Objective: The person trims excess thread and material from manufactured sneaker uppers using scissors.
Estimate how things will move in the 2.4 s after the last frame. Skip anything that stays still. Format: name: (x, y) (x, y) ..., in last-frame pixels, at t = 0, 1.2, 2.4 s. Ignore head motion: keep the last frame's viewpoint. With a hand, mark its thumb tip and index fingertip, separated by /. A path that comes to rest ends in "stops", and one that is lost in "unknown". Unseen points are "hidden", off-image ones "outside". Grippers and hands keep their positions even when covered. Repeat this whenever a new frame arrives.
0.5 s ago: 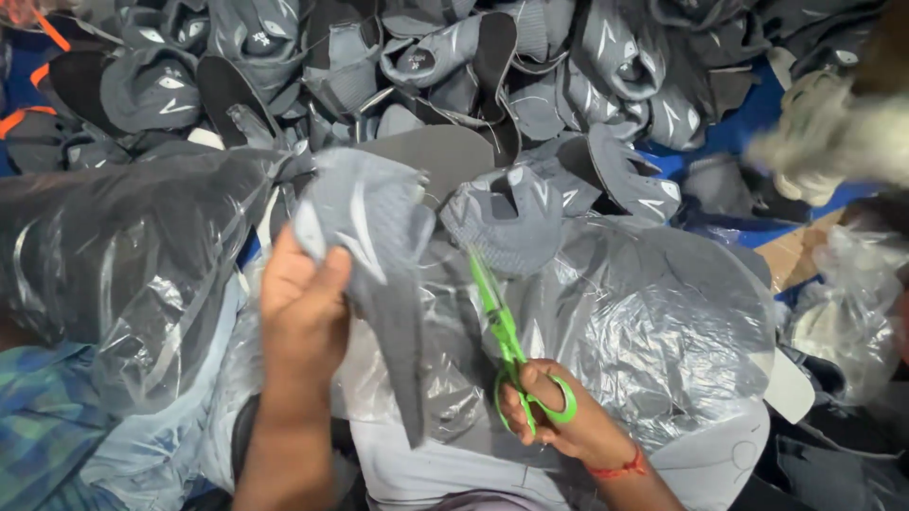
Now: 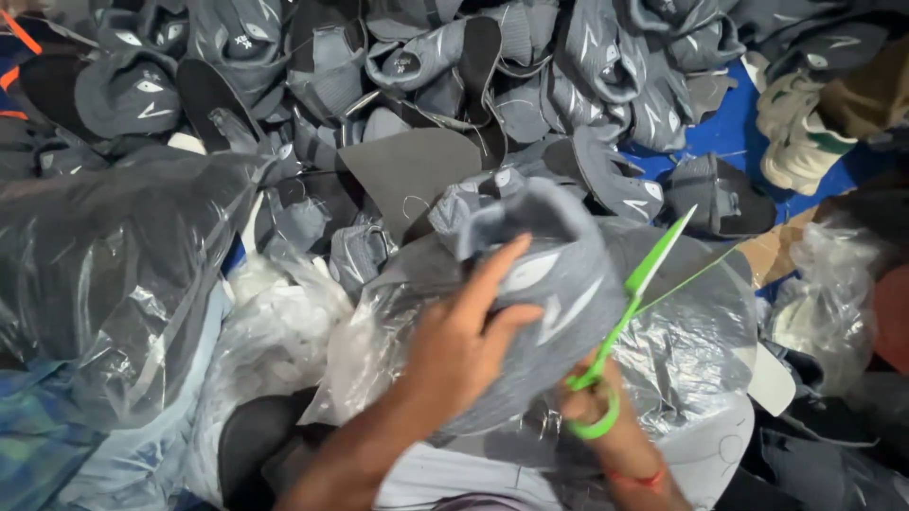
grey sneaker upper with white logo: (540, 298) (539, 218) (447, 188)
green scissors: (625, 319) (657, 253) (563, 276)
left hand: (535, 313)/(517, 242) (537, 312)/(543, 276) (479, 279)/(478, 254)
right hand: (570, 398)/(556, 313) (595, 287)/(611, 286) (559, 306)/(603, 309)

